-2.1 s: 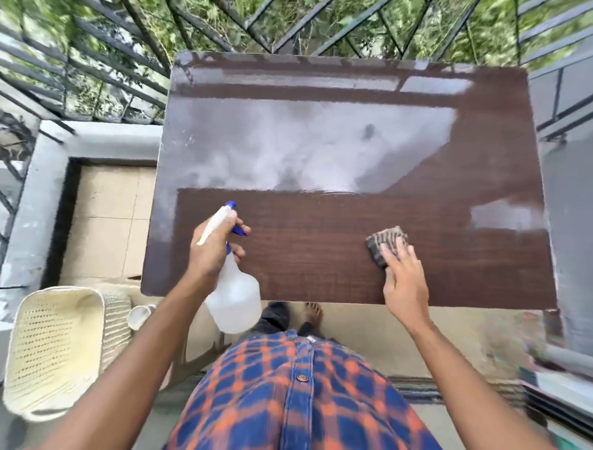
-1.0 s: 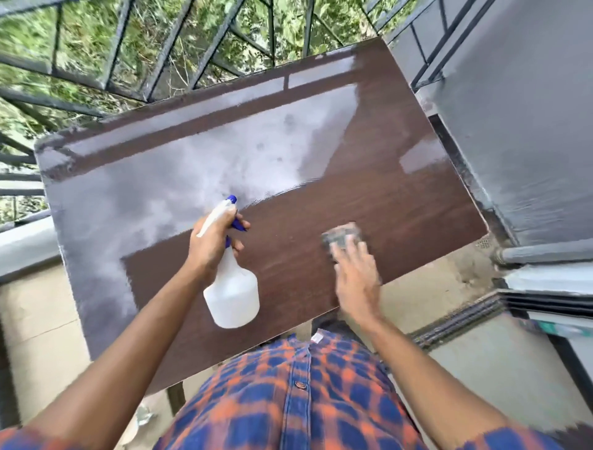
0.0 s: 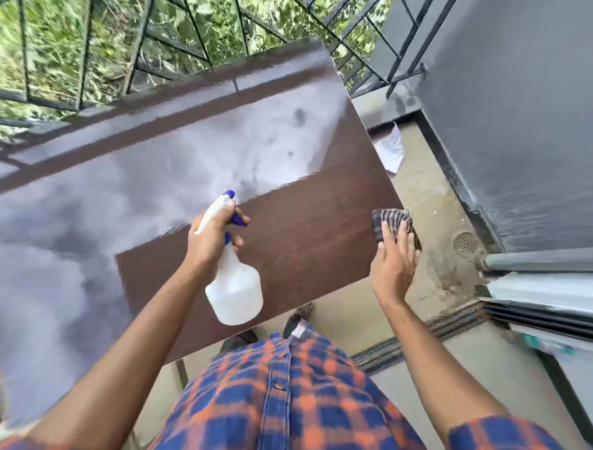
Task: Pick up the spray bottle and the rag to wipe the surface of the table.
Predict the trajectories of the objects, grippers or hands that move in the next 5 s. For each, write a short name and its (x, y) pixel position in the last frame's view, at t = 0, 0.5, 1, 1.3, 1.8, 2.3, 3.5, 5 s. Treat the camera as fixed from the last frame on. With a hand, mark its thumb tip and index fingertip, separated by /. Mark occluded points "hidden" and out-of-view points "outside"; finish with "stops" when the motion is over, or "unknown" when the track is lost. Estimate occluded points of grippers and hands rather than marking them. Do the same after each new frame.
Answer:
white spray bottle with blue nozzle: (231, 271) (224, 295) (215, 316) (189, 333) (125, 394) (69, 443) outside outside
dark striped rag: (392, 225) (359, 244) (290, 282) (344, 231) (209, 329) (260, 274) (133, 396) (85, 416)
left hand: (230, 198)/(242, 207) (219, 228)/(232, 241) (208, 247)/(220, 259) (182, 262)/(195, 274) (114, 319)/(130, 326) (56, 363)/(66, 371) outside/(16, 448) outside
right hand: (380, 251)/(384, 228) (380, 269)/(363, 247) (315, 310)/(292, 291) (364, 254)/(350, 233) (240, 350)/(214, 332) (270, 301)/(265, 277) (170, 381)/(138, 391) (114, 405)/(88, 421)

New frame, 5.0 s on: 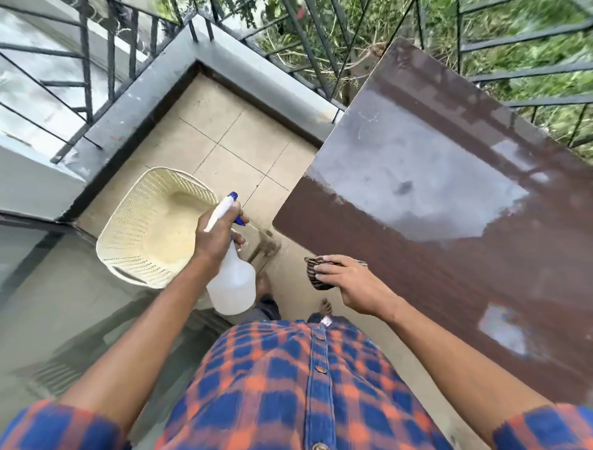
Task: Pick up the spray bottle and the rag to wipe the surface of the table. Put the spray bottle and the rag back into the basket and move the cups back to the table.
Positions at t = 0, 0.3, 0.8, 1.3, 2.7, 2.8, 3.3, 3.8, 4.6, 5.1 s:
white spray bottle with blue nozzle: (230, 265) (258, 277) (283, 272) (290, 283) (338, 296) (339, 296) (338, 296) (273, 280) (126, 245) (154, 239)
dark striped rag: (322, 272) (392, 320) (358, 168) (331, 282) (376, 286) (392, 309) (427, 311) (296, 243) (181, 216) (172, 214)
left hand: (236, 203)/(242, 215) (271, 219)/(274, 228) (296, 207)/(301, 220) (304, 220)/(308, 228) (359, 235)/(361, 246) (362, 236)/(363, 247) (364, 236)/(365, 248) (284, 219)/(289, 230) (105, 211)/(93, 214) (157, 235)/(127, 227)
right hand: (349, 289)/(322, 277) (419, 334)/(388, 327) (373, 192)/(365, 165) (343, 295)/(326, 294) (408, 301)/(385, 287) (424, 322)/(401, 307) (445, 342)/(433, 314) (322, 263)/(305, 242) (179, 215)/(178, 209) (181, 221)/(178, 223)

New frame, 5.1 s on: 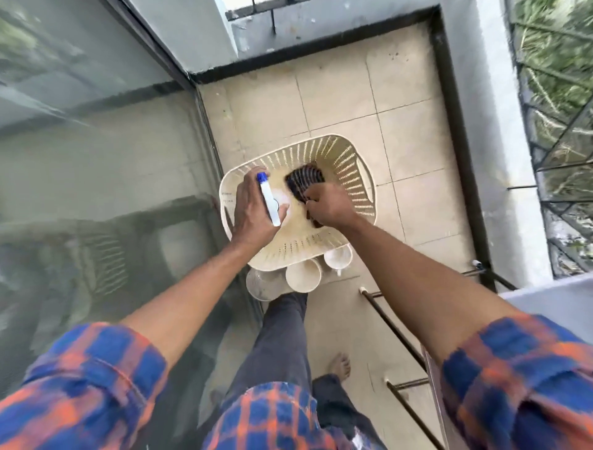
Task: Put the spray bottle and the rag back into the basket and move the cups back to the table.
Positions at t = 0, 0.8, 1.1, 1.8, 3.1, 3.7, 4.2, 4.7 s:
dark striped rag: (305, 184) (317, 200) stops
cream cup: (303, 276) (303, 273) (300, 272) (302, 276) outside outside outside outside
small white mug: (338, 257) (338, 254) (334, 252) (352, 253) outside outside outside outside
left hand: (284, 208)/(264, 176) (310, 286)/(292, 272) (320, 284)/(281, 269) (327, 288)/(291, 270) outside outside outside (419, 348)/(419, 347)
right hand: (312, 203)/(305, 199) (341, 271)/(351, 243) (327, 272)/(341, 240) (342, 271)/(363, 243) outside outside outside (553, 414)/(544, 401)

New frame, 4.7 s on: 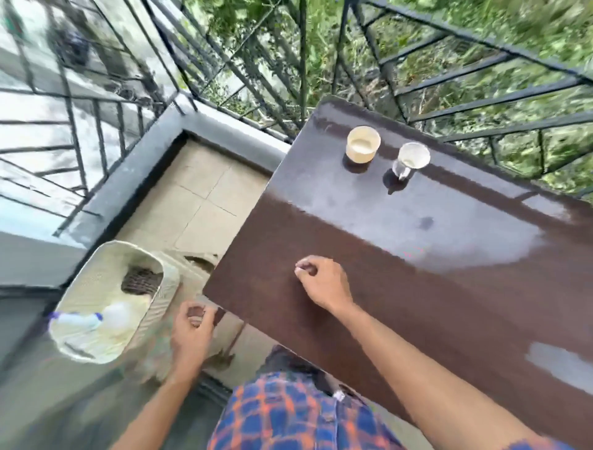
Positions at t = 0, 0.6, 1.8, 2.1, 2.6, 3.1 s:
clear drinking glass: (128, 373) (128, 373) (123, 391) (152, 347) (376, 239) (480, 178)
clear drinking glass: hidden (151, 341) (152, 348) (217, 338) (482, 289) (565, 218)
left hand: (213, 311)/(206, 311) (157, 386)/(125, 397) (150, 386)/(108, 388) (180, 352)/(137, 344) (398, 257)/(364, 222) (493, 197)/(470, 161)
right hand: (299, 271)/(296, 269) (166, 356)/(166, 328) (147, 375)/(151, 326) (208, 368)/(218, 309) (461, 299)/(486, 270) (541, 222)/(583, 207)

